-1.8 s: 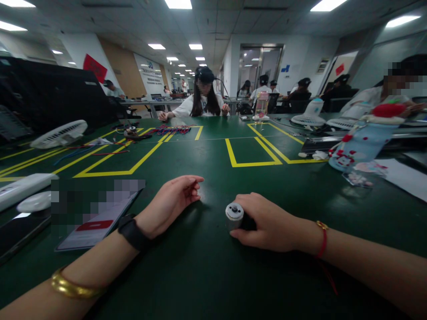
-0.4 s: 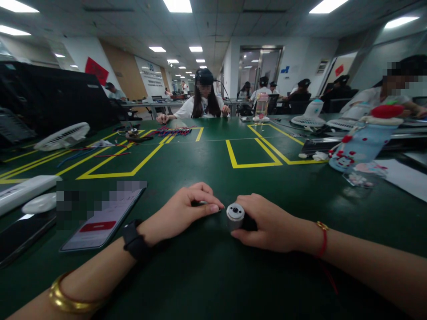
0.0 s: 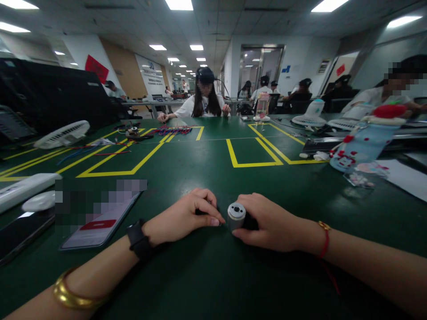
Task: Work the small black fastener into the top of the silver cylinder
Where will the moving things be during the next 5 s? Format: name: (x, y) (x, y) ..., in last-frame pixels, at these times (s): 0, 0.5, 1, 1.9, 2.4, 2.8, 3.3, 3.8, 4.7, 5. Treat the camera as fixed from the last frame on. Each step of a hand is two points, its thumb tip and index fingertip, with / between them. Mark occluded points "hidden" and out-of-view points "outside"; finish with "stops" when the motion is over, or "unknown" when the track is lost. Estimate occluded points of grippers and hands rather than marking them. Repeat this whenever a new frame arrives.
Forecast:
small black fastener: (221, 223) (219, 225) (219, 225) (221, 224) (234, 201) (237, 206) stops
left hand: (221, 223)/(226, 224) (215, 202)/(222, 203) (196, 178)/(201, 176) (219, 229)/(225, 224) (230, 202)/(238, 197) (234, 207)/(245, 198) (233, 205)/(242, 200) (233, 204)/(242, 202) (201, 180)/(206, 180) (201, 180)/(206, 180)

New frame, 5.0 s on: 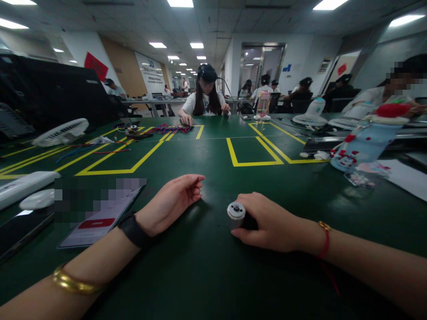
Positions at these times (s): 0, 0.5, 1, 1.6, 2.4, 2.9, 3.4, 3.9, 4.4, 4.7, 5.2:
small black fastener: (236, 208) (236, 206) (225, 197) (221, 222) (220, 224) (220, 224) (220, 224) (221, 222) (236, 200) (238, 206) (236, 207)
left hand: (201, 178)/(205, 178) (232, 202)/(242, 202) (224, 195)/(230, 198) (222, 220)/(228, 223) (218, 208)/(225, 211) (200, 177)/(206, 175) (212, 194)/(219, 199) (222, 224)/(225, 220) (232, 200)/(241, 194) (235, 204)/(245, 198) (210, 183)/(216, 182)

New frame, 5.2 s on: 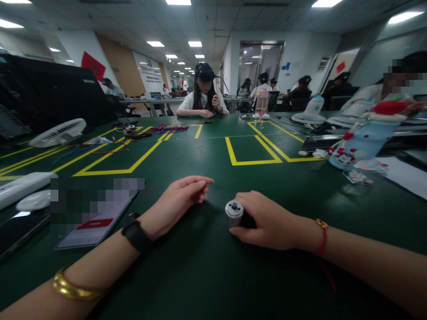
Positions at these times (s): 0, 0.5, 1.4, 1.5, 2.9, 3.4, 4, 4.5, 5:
small black fastener: (234, 206) (234, 206) (234, 206) (234, 206) (217, 199) (218, 221) stops
left hand: (208, 183)/(214, 182) (208, 183)/(213, 182) (210, 190)/(213, 184) (210, 191)/(214, 186) (218, 198)/(224, 199) (219, 224)/(227, 223) (217, 224)/(225, 222) (215, 205)/(223, 207) (194, 174)/(201, 171)

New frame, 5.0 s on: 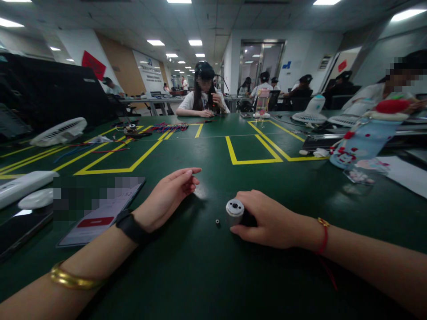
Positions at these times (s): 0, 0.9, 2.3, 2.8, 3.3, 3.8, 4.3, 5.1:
small black fastener: (218, 222) (218, 222) (236, 203) (234, 205) (234, 205) (234, 205) (235, 204) (221, 216)
left hand: (194, 173)/(201, 170) (205, 190)/(209, 191) (233, 201)/(241, 199) (218, 190)/(223, 189) (205, 179)/(209, 180) (209, 182)/(213, 183) (232, 202)/(240, 204) (221, 214)/(225, 217)

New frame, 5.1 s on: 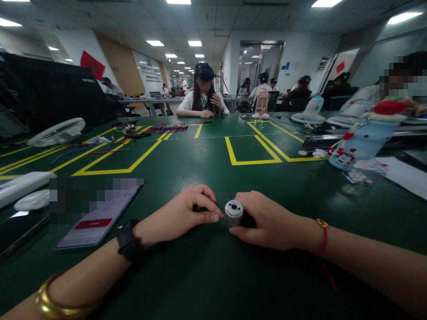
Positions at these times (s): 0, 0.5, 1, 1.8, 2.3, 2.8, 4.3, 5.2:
small black fastener: (220, 218) (218, 222) (217, 224) (217, 224) (217, 224) (220, 218) (234, 206) (234, 206)
left hand: (220, 216)/(224, 218) (219, 221)/(224, 221) (200, 178)/(205, 179) (206, 184)/(210, 187) (211, 206)/(218, 204) (220, 217)/(223, 216) (225, 193)/(232, 194) (206, 189)/(209, 179)

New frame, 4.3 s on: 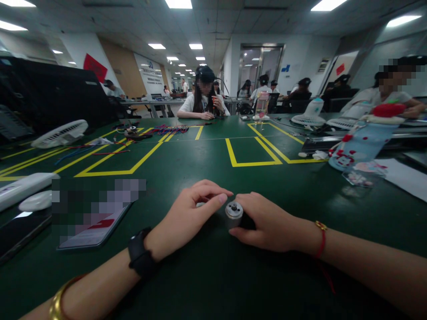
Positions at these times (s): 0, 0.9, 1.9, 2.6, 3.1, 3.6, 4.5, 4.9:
small black fastener: (234, 207) (234, 207) (234, 206) (220, 213) (218, 222) (217, 224) (217, 224) (221, 220)
left hand: (225, 195)/(232, 196) (207, 191)/(210, 180) (229, 201)/(238, 200) (220, 212)/(225, 212) (220, 224)/(225, 222) (203, 180)/(211, 187) (212, 221)/(218, 214) (222, 223)/(225, 218)

